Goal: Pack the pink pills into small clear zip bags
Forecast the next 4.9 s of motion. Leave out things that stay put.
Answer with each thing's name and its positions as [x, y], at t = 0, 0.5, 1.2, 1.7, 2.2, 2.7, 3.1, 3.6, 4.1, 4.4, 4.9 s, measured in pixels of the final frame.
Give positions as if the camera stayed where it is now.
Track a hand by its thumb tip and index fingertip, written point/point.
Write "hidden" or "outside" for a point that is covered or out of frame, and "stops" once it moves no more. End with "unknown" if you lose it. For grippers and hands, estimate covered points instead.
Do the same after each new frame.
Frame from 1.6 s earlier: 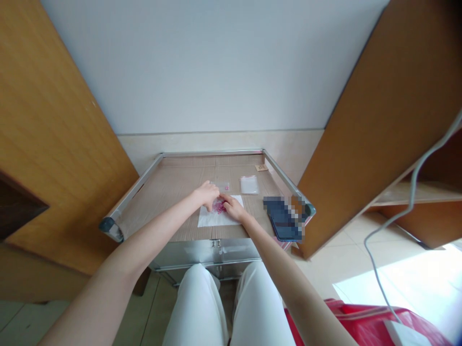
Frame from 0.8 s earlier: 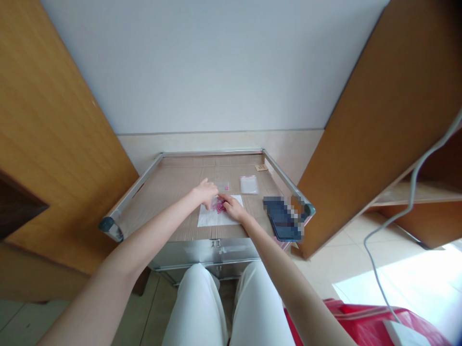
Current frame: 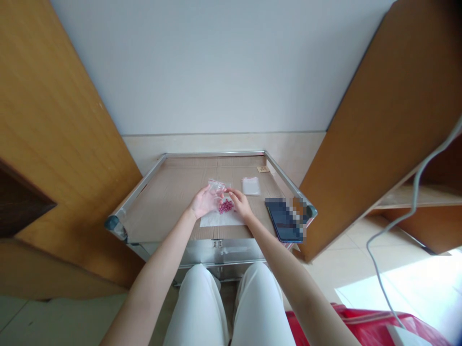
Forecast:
small clear zip bag: [218, 192] [219, 200] [218, 205] [218, 203] [217, 203] [197, 202] [215, 207] [219, 202] [248, 179] [249, 184] [249, 184]
left hand: [210, 186]/[225, 191] [213, 191]/[227, 197] [221, 196]/[221, 198] [222, 197]/[221, 199] [220, 196]/[219, 198] [199, 192]/[198, 195] [212, 201]/[209, 203] [215, 194]/[213, 197] [196, 195]/[201, 197] [199, 197]/[202, 201] [199, 198]/[202, 202]
right hand: [231, 194]/[225, 191] [226, 191]/[226, 195] [222, 198]/[223, 201] [221, 196]/[223, 199] [224, 196]/[225, 199] [243, 187]/[244, 193] [226, 199]/[225, 203] [227, 190]/[228, 194] [255, 171]/[255, 172] [257, 175]/[259, 174] [257, 176]/[261, 171]

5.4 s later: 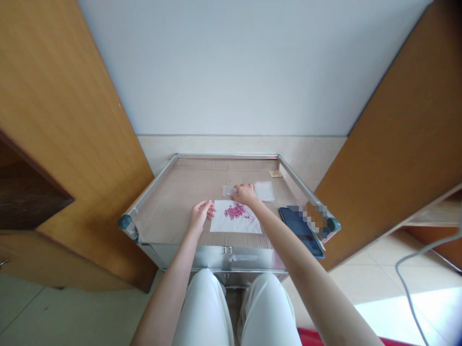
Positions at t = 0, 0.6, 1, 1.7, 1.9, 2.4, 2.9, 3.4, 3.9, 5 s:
small clear zip bag: [230, 190] [234, 183] [235, 188] [234, 200] [234, 205] [235, 204] [236, 206] [237, 204] [237, 206] [234, 209]
left hand: [211, 201]/[213, 206] [211, 202]/[213, 207] [218, 196]/[219, 192] [231, 193]/[231, 196] [233, 196]/[232, 199] [234, 195]/[232, 200] [233, 195]/[233, 203] [230, 196]/[232, 201] [233, 191]/[237, 193] [239, 216]/[237, 195]
right hand: [233, 194]/[235, 188] [239, 184]/[237, 185] [242, 191]/[237, 193] [242, 191]/[239, 194] [240, 196]/[239, 199] [236, 198]/[239, 202] [236, 199]/[237, 203] [241, 198]/[242, 199] [238, 199]/[235, 204] [241, 210]/[229, 203]

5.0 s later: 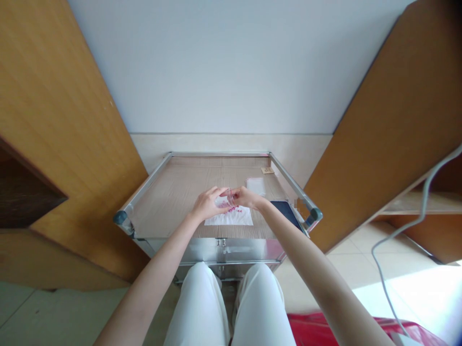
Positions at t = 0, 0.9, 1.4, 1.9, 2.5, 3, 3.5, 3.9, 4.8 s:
small clear zip bag: [224, 200] [222, 201] [211, 205] [215, 203] [223, 202] [224, 203] [224, 203] [223, 203] [223, 195]
left hand: [231, 208]/[229, 189] [228, 209]/[227, 192] [215, 214]/[216, 200] [217, 213]/[218, 200] [223, 214]/[222, 203] [219, 214]/[223, 201] [216, 212]/[224, 202] [215, 210]/[223, 200] [219, 186]/[232, 194]
right hand: [232, 203]/[221, 197] [231, 201]/[226, 199] [240, 193]/[236, 192] [236, 195]/[232, 195] stops

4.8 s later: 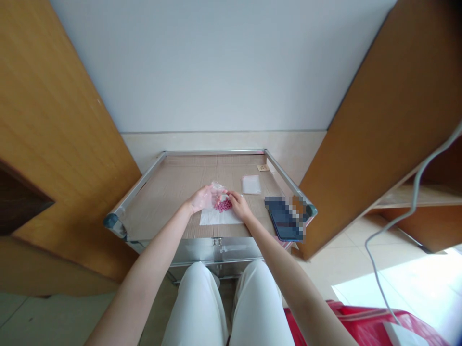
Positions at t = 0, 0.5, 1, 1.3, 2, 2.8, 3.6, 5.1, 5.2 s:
small clear zip bag: [217, 194] [220, 197] [220, 201] [219, 203] [219, 205] [218, 207] [216, 202] [250, 184] [250, 184]
left hand: [213, 185]/[226, 193] [215, 187]/[228, 194] [220, 195]/[223, 192] [220, 193]/[222, 194] [221, 197]/[220, 198] [216, 193]/[216, 194] [208, 189]/[214, 187] [193, 202]/[194, 201] [193, 202]/[195, 200]
right hand: [231, 196]/[226, 193] [226, 190]/[227, 193] [225, 191]/[225, 194] [223, 193]/[224, 196] [221, 197]/[222, 199] [225, 194]/[225, 198] [225, 201]/[222, 200] [260, 179]/[263, 175] [259, 179]/[263, 175]

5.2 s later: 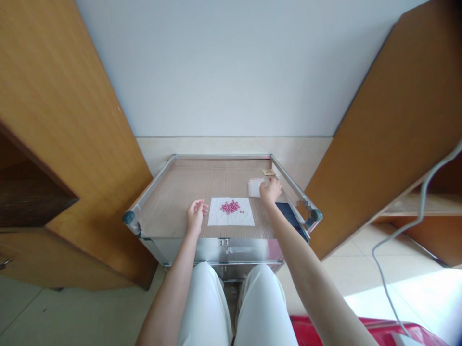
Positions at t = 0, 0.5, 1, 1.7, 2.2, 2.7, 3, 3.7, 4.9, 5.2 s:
small clear zip bag: [256, 188] [256, 188] [256, 188] [257, 188] [262, 182] [245, 187] [230, 200] [229, 207] [222, 213] [226, 210]
left hand: [203, 203]/[204, 202] [208, 199]/[209, 200] [207, 201]/[208, 201] [206, 201]/[208, 201] [206, 201]/[208, 201] [208, 197]/[209, 198] [224, 194]/[228, 195] [229, 205]/[229, 207] [230, 206]/[228, 197] [227, 202]/[224, 201]
right hand: [266, 183]/[269, 179] [251, 197]/[249, 202] [257, 194]/[255, 196] [267, 189]/[268, 192] [268, 181]/[268, 184] [256, 194]/[254, 196] [242, 208]/[240, 210] [234, 198]/[233, 202] [233, 209]/[236, 213] [233, 208]/[236, 212]

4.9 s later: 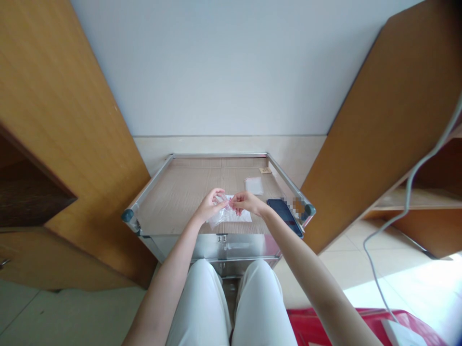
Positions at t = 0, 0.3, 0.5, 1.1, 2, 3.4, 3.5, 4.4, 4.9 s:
left hand: [228, 202]/[225, 193] [224, 198]/[221, 198] [229, 202]/[227, 206] [226, 201]/[227, 205] [222, 198]/[221, 204] [232, 209]/[227, 193] [230, 207]/[224, 193] [225, 207]/[217, 195] [223, 205]/[216, 195]
right hand: [231, 205]/[233, 208] [231, 204]/[234, 208] [229, 206]/[232, 208] [230, 202]/[233, 206] [233, 200]/[226, 199] [227, 203]/[225, 201] [230, 199]/[229, 198] [237, 199]/[236, 199] [228, 195]/[226, 196]

